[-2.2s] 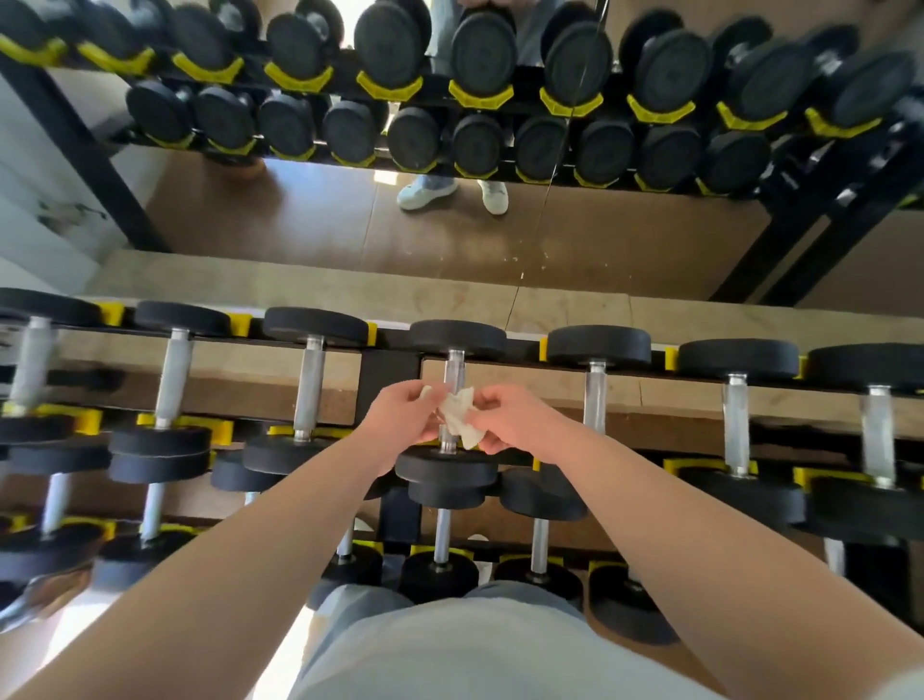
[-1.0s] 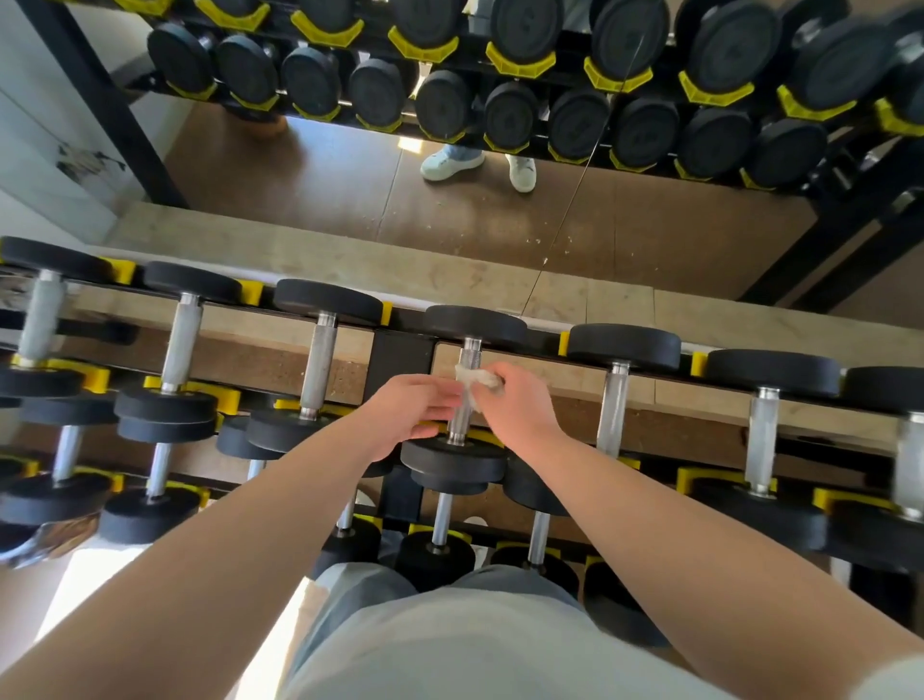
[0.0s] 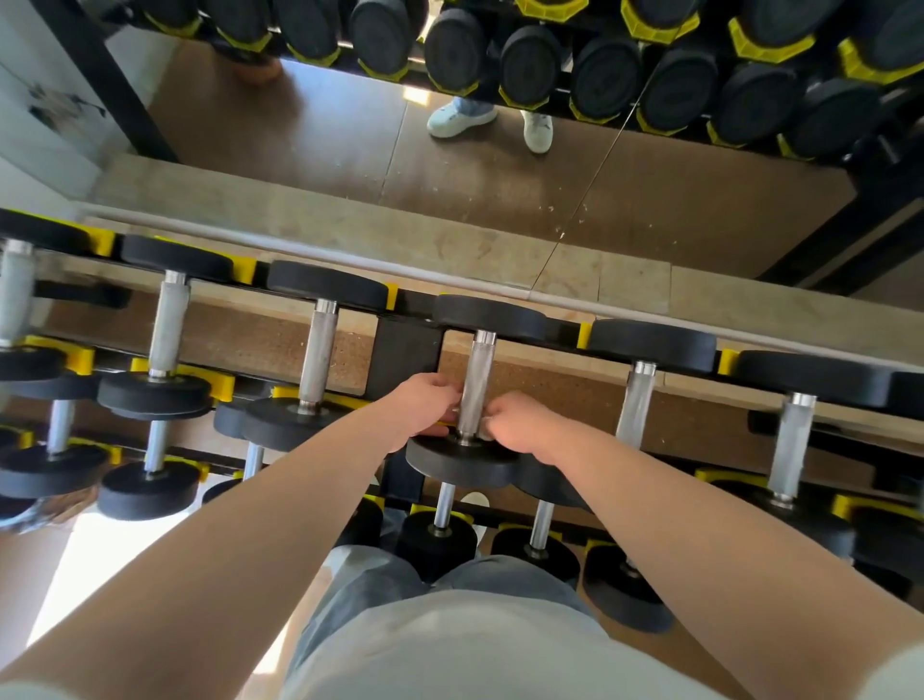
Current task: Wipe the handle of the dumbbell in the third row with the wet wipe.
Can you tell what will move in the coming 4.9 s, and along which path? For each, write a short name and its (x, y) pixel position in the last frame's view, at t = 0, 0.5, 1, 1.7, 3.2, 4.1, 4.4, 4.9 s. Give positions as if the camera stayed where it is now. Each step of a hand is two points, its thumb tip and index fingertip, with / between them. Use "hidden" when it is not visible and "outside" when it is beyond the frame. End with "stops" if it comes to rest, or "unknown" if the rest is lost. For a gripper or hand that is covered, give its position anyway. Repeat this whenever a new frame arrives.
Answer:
white wet wipe: (485, 427) (498, 357) (478, 432) (483, 362) (473, 356) (457, 354) (451, 418) (458, 390)
left hand: (458, 396)/(459, 384) (453, 392)/(461, 378) (453, 396)/(464, 384) (448, 403)/(460, 391) (444, 395)/(453, 376) (460, 341)/(471, 346) (449, 411)/(455, 400) (462, 364)/(479, 356)
right hand: (484, 426)/(482, 439) (491, 361)/(492, 357) (473, 440)/(482, 423) (482, 364)/(475, 351) (490, 368)/(475, 349) (487, 390)/(474, 376) (484, 407)/(470, 397) (510, 388)/(493, 377)

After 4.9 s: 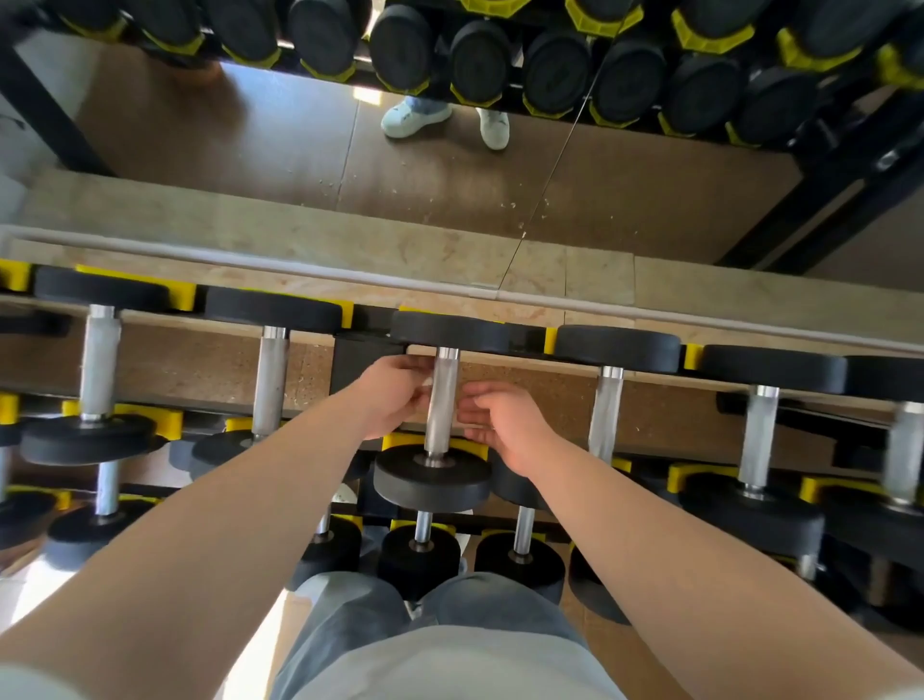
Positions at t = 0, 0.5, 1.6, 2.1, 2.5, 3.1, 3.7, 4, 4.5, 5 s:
white wet wipe: (425, 407) (430, 377) (426, 390) (451, 433) (442, 413) (439, 447) (440, 420) (448, 369) (459, 383) (457, 416)
left hand: (427, 380)/(444, 370) (423, 381)/(446, 364) (433, 387)/(421, 379) (450, 433)/(443, 427) (438, 405)/(441, 389) (422, 425)/(432, 406) (414, 425)/(427, 402) (416, 426)/(429, 399) (411, 435)/(429, 405) (420, 427)/(432, 395)
right hand: (478, 402)/(460, 391) (474, 418)/(459, 407) (463, 421)/(453, 409) (464, 425)/(454, 415) (445, 411)/(443, 397) (441, 453)/(430, 440) (441, 419)/(437, 406) (444, 359)/(456, 357) (457, 374)/(464, 366) (454, 420)/(441, 403)

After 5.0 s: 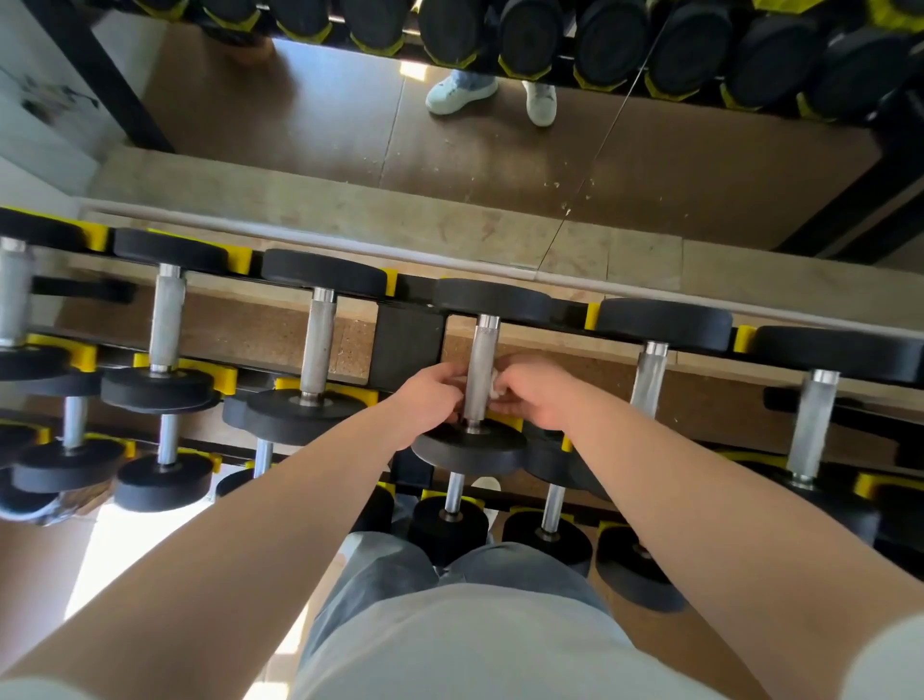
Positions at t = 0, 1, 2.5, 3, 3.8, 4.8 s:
white wet wipe: (494, 385) (490, 411) (464, 346) (474, 338) (502, 355) (490, 373)
left hand: (457, 394)/(470, 365) (451, 386)/(471, 369) (469, 356)/(465, 340) (481, 339)/(473, 326) (473, 359)/(477, 343) (463, 388)/(472, 367)
right hand: (491, 390)/(479, 373) (491, 412)/(473, 404) (508, 389)/(492, 378) (502, 385)/(485, 376) (500, 345)/(507, 327) (482, 369)/(488, 362)

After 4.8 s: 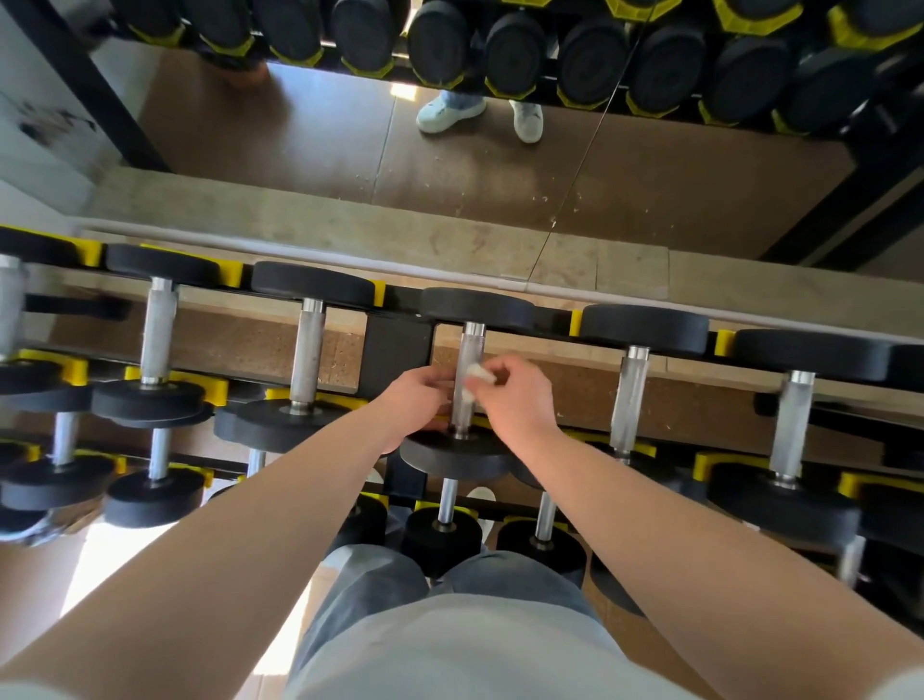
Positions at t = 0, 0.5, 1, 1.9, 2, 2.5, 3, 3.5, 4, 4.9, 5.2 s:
white wet wipe: (476, 378) (455, 415) (483, 416) (482, 361) (482, 388) (477, 368) (488, 350) (466, 346) (455, 359) (444, 424) (451, 366)
left hand: (450, 394)/(459, 373) (437, 406)/(450, 386) (443, 404)/(454, 387) (438, 407)/(444, 372) (441, 406)/(446, 374) (444, 387)/(454, 369) (448, 373)/(461, 370) (448, 373)/(455, 367) (437, 374)/(451, 374) (437, 397)/(450, 379) (451, 373)/(440, 341)
right hand: (468, 374)/(474, 368) (456, 410)/(447, 402) (478, 412)/(480, 416) (481, 361)/(470, 342) (481, 392)/(469, 382) (478, 365)/(466, 354) (480, 346)/(482, 338) (474, 346)/(469, 332) (473, 360)/(456, 346) (450, 411)/(434, 415) (458, 371)/(450, 357)

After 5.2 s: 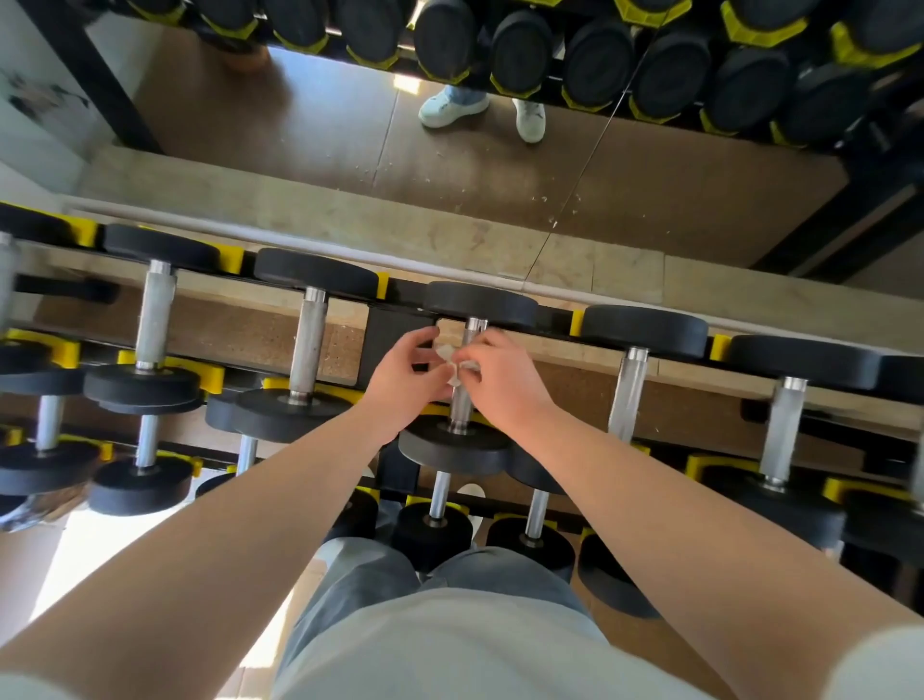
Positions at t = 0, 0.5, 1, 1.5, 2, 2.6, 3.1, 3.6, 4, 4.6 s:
white wet wipe: (453, 361) (459, 360) (458, 344) (448, 398) (445, 399) (444, 416) (475, 404) (479, 401) (486, 374) (446, 402)
left hand: (453, 368)/(443, 336) (459, 351)/(455, 335) (457, 332)/(463, 340) (444, 392)/(452, 384) (437, 399)/(445, 389) (437, 407)/(454, 410) (452, 411)/(469, 404) (451, 405)/(470, 397) (450, 386)/(474, 374) (439, 395)/(458, 383)
right hand: (461, 366)/(453, 353) (490, 369)/(483, 352) (485, 388)/(475, 379) (472, 394)/(468, 383) (489, 372)/(486, 371) (541, 380)/(536, 376) (528, 382)/(524, 378) (527, 392)/(519, 379) (535, 392)/(527, 379) (515, 381)/(517, 390)

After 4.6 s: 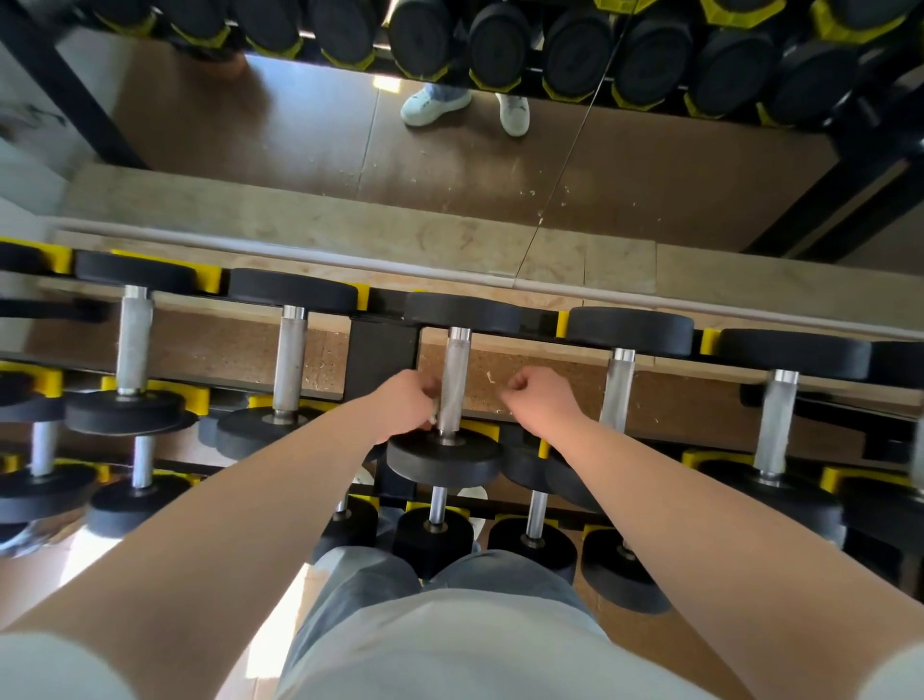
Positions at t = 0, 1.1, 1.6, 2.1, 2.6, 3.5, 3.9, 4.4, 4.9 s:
white wet wipe: (433, 413) hidden hidden hidden (471, 400) (481, 420) (469, 416) (465, 416) (522, 414)
left hand: (426, 407)/(445, 392) (432, 410)/(447, 401) (433, 398)/(440, 388) (432, 419)/(451, 407) (431, 399)/(442, 374) (436, 414)/(446, 404) (435, 397)/(438, 397) (426, 367)/(433, 383) (490, 397)/(492, 403)
right hand: (502, 388)/(504, 397) (466, 375)/(459, 356) (466, 384)/(454, 363) (470, 388)/(454, 365) (469, 410)/(455, 397) (485, 428)/(474, 398) (473, 425)/(468, 392) (470, 421)/(466, 392) (531, 420)/(517, 390)

